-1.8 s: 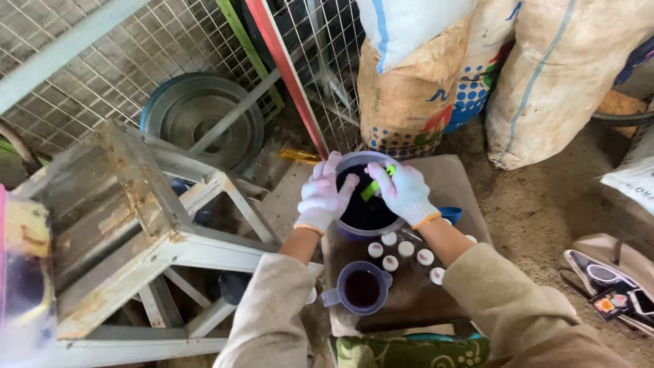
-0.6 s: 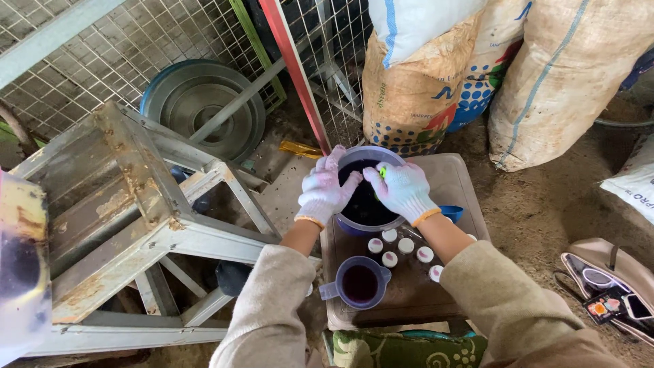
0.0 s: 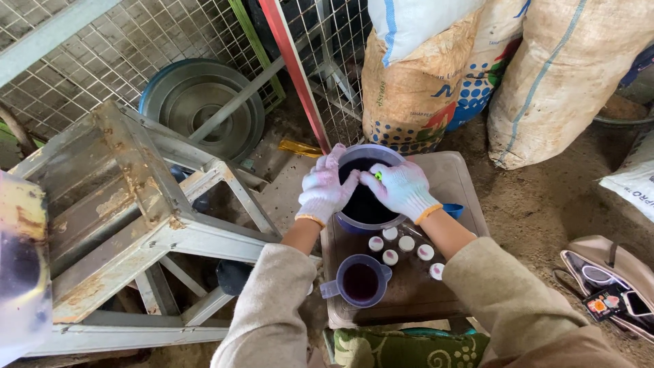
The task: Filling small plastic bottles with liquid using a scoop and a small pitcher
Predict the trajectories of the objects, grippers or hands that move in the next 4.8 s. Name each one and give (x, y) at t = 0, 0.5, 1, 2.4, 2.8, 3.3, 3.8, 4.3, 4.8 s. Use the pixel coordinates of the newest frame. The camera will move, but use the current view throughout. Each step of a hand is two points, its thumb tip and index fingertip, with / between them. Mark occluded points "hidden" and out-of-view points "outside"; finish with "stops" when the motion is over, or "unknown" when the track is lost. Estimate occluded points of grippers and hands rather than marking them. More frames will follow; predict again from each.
right hand: (362, 175)/(376, 175) (365, 173)/(373, 172) (366, 174)/(383, 180) (365, 175)/(379, 175) (366, 173)/(375, 172) (366, 174)/(379, 175) (373, 162)/(379, 174) (371, 175)/(379, 175) (365, 176)/(378, 179)

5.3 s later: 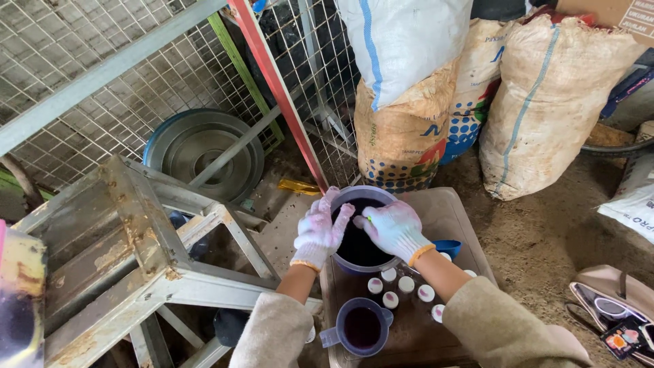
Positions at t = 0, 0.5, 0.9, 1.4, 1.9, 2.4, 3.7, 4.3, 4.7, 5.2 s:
left hand: (350, 207)/(335, 193) (350, 207)/(336, 192) (351, 207)/(336, 192) (351, 208)/(336, 191) (352, 211)/(336, 192) (358, 219)/(339, 196) stops
right hand: (362, 221)/(370, 221) (360, 211)/(368, 210) (357, 215)/(371, 220) (359, 217)/(371, 219) (359, 220)/(370, 221) (366, 222)/(371, 219) (368, 205)/(380, 213) (366, 220)/(372, 215) (367, 224)/(377, 222) (368, 218)/(376, 215)

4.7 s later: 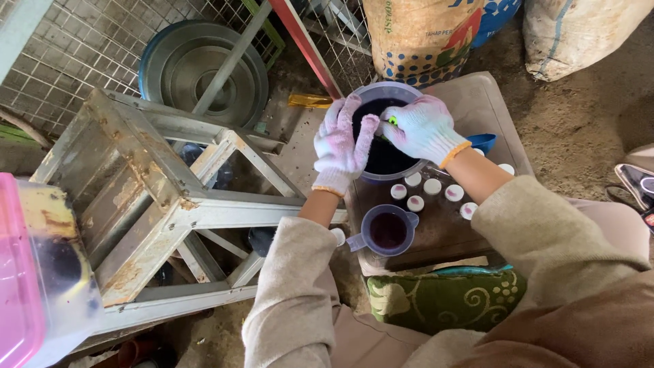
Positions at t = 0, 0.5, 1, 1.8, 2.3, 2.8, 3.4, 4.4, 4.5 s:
right hand: (383, 126)/(395, 122) (384, 120)/(394, 114) (387, 96)/(399, 102) (380, 121)/(393, 117) (381, 123)/(399, 128) (382, 107)/(399, 107) (384, 121)/(396, 123) stops

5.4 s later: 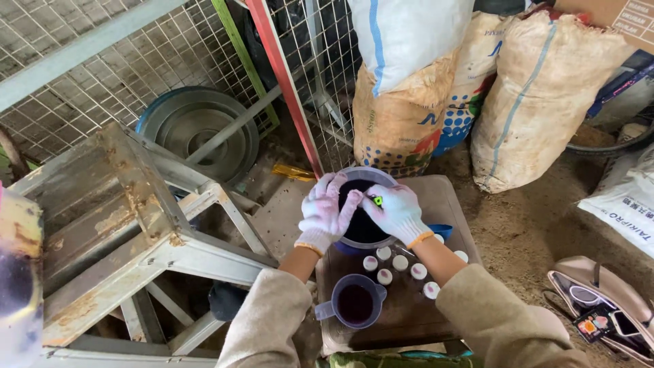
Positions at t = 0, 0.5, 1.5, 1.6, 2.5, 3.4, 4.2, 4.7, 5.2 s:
right hand: (362, 198)/(369, 196) (364, 199)/(371, 200) (358, 210)/(367, 206) (359, 212)/(366, 208) (360, 201)/(366, 197) stops

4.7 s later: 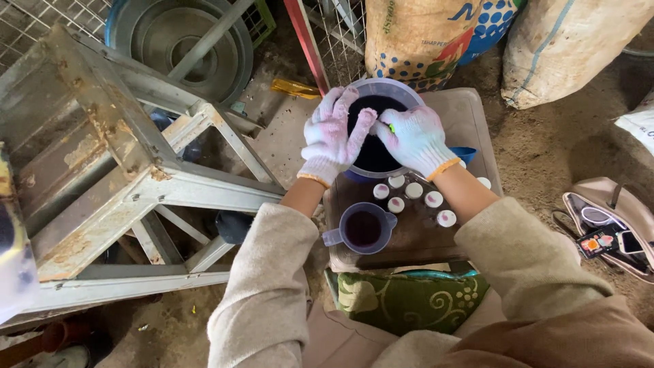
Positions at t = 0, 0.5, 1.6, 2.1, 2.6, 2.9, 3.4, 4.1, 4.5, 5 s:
right hand: (376, 124)/(386, 123) (374, 123)/(386, 124) (376, 124)/(387, 125) (374, 125)/(386, 124) (380, 119)/(389, 119) (375, 119)/(388, 116) (378, 122)/(387, 122) (377, 118)/(385, 119) (384, 101)/(396, 103) (376, 118)/(389, 123)

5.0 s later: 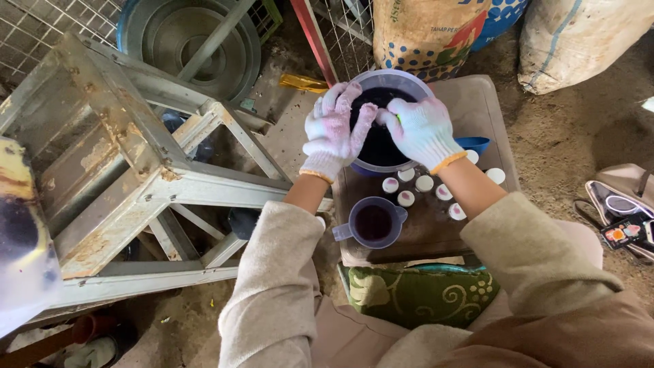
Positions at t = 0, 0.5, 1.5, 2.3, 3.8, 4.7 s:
left hand: (371, 110)/(358, 87) (370, 108)/(356, 87) (370, 108)/(357, 88) (370, 110)/(358, 89) (369, 110)/(357, 88) (369, 79)/(368, 62)
right hand: (382, 111)/(396, 115) (385, 104)/(393, 108) (382, 115)/(394, 118) (384, 118)/(395, 118) (376, 108)/(376, 103) (365, 141)/(378, 126)

